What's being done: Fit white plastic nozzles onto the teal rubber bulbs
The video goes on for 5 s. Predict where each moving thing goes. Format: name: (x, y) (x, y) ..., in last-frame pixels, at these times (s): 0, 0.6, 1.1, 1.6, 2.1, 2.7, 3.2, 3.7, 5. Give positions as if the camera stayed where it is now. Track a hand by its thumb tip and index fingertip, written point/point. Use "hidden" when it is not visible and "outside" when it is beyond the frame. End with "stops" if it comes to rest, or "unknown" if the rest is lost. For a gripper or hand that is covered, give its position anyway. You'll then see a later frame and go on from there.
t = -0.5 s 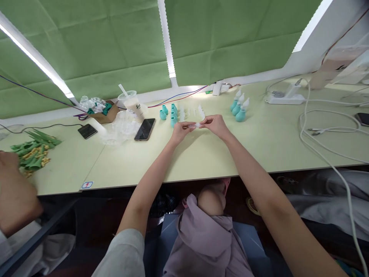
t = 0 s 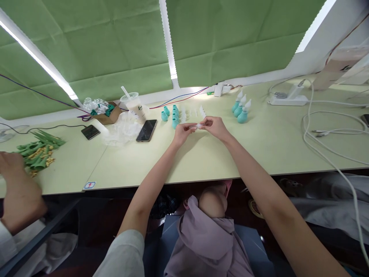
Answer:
teal rubber bulb: (164, 117) (163, 116) (162, 115) (162, 110) (195, 125) (195, 128) (196, 130) (198, 132) (208, 114)
white plastic nozzle: (199, 126) (203, 120) (198, 120) (202, 119) (207, 118) (203, 125) (205, 125) (205, 128) (212, 101)
left hand: (198, 127)/(197, 125) (173, 119)/(166, 117) (165, 117)/(157, 114) (166, 110)/(164, 108) (200, 127)/(197, 123) (200, 130)/(200, 126) (200, 131)/(201, 123) (201, 133)/(201, 123) (155, 114)/(159, 113)
right hand: (197, 128)/(199, 125) (203, 117)/(202, 121) (198, 120)/(196, 119) (201, 118)/(200, 116) (203, 120)/(202, 118) (201, 126)/(200, 124) (201, 128)/(200, 126) (200, 131)/(199, 129) (207, 116)/(206, 114)

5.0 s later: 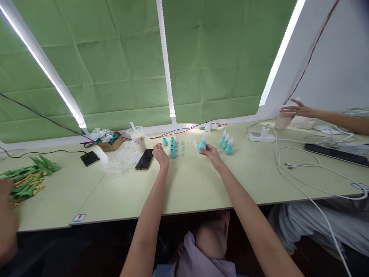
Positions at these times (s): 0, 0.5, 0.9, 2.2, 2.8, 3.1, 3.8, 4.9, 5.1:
teal rubber bulb: (202, 147) (202, 151) (207, 140) (211, 138) stops
white plastic nozzle: (204, 138) (204, 142) (207, 131) stops
left hand: (158, 145)/(161, 144) (162, 147)/(165, 148) (165, 148)/(167, 149) (167, 148)/(169, 150) (166, 148)/(168, 149) (167, 148)/(168, 149) (167, 147)/(169, 148) (166, 147)/(168, 148) (169, 145)/(170, 144)
right hand: (201, 149)/(200, 146) (198, 151)/(200, 150) (202, 141)/(205, 138) (208, 141)/(211, 135) (180, 148)/(181, 136) unknown

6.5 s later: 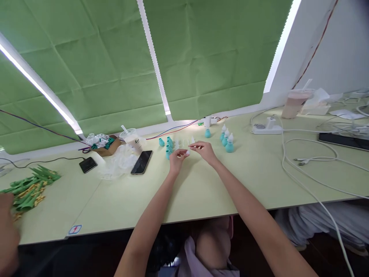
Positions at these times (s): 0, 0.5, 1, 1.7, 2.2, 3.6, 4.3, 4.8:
white plastic nozzle: (187, 152) (186, 152) (190, 154) (190, 154) (191, 156) (211, 148) (209, 149) (208, 150)
left hand: (188, 153)/(187, 152) (188, 151)/(188, 151) (190, 153)/(191, 153) (189, 154)/(191, 153) (189, 155)/(192, 156) (162, 146)/(166, 147) (160, 145)/(162, 146) (165, 150)/(162, 150)
right hand: (191, 147)/(189, 147) (190, 150)/(189, 150) (192, 154)/(192, 153) (193, 155)/(192, 153) (192, 157)/(192, 155) (212, 149)/(209, 148) (207, 147)/(205, 148) (187, 149)/(185, 147)

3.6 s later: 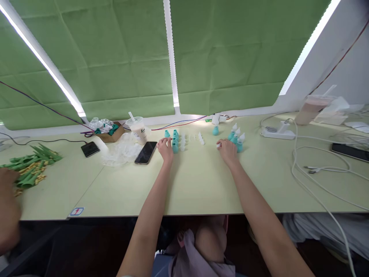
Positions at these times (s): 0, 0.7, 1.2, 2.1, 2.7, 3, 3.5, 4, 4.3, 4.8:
white plastic nozzle base: (183, 148) (183, 148) (183, 148) (178, 140) (180, 141) (182, 139) (198, 154) stops
left hand: (169, 138)/(172, 139) (167, 136)/(169, 138) (171, 142)/(168, 142) (179, 140)/(178, 138) (182, 142)/(182, 141) (184, 141)/(185, 139) (198, 157)/(200, 158) (200, 158)/(197, 160) stops
right hand: (220, 147)/(217, 145) (215, 145)/(213, 144) (193, 144)/(191, 142) (191, 137)/(189, 137) (190, 140)/(189, 140) (189, 136)/(188, 136) (200, 152)/(200, 149) (200, 153)/(199, 151) stops

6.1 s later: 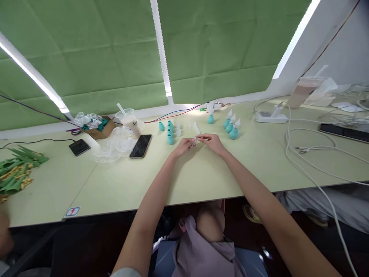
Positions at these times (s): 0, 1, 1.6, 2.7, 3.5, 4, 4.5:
teal rubber bulb: (170, 140) (170, 140) (170, 140) (170, 140) (172, 133) (179, 135) (192, 141)
white plastic nozzle: hidden hidden hidden (205, 145) (204, 137) stops
white plastic nozzle base: (195, 142) (194, 139) (194, 139) (200, 146) (201, 139) stops
left hand: (197, 138)/(195, 147) (198, 139)/(198, 143) (196, 140)/(196, 138) (199, 147)/(200, 150) (176, 131)/(170, 126) (183, 137)/(182, 132) (197, 141)/(197, 138)
right hand: (198, 139)/(196, 138) (205, 132)/(203, 127) (202, 135)/(203, 133) (204, 145)/(204, 146) (203, 138)/(202, 136) (205, 136)/(204, 132) (202, 139)/(201, 135)

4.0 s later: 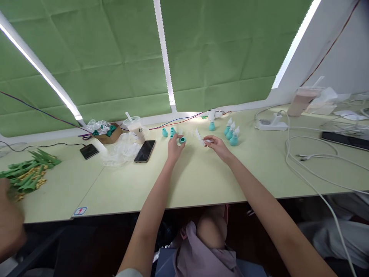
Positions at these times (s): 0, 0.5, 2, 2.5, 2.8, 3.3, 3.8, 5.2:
teal rubber bulb: (181, 141) (194, 147) (197, 152) (194, 145) (198, 144) (201, 145) (201, 146) (213, 131)
white plastic nozzle: (208, 142) (206, 143) (205, 149) (196, 136) (200, 135) (199, 137) (202, 140) (215, 123)
left hand: (184, 143)/(184, 139) (198, 147)/(198, 144) (203, 153)/(201, 142) (191, 139)/(196, 140) (191, 139)/(192, 135) (158, 138)/(158, 137) (162, 138)/(163, 138) (166, 139)/(167, 140)
right hand: (205, 142)/(204, 139) (203, 145)/(202, 141) (201, 151)/(199, 149) (193, 149)/(191, 138) (194, 147)/(194, 142) (200, 147)/(198, 140) (198, 145)/(199, 146) (210, 133)/(219, 124)

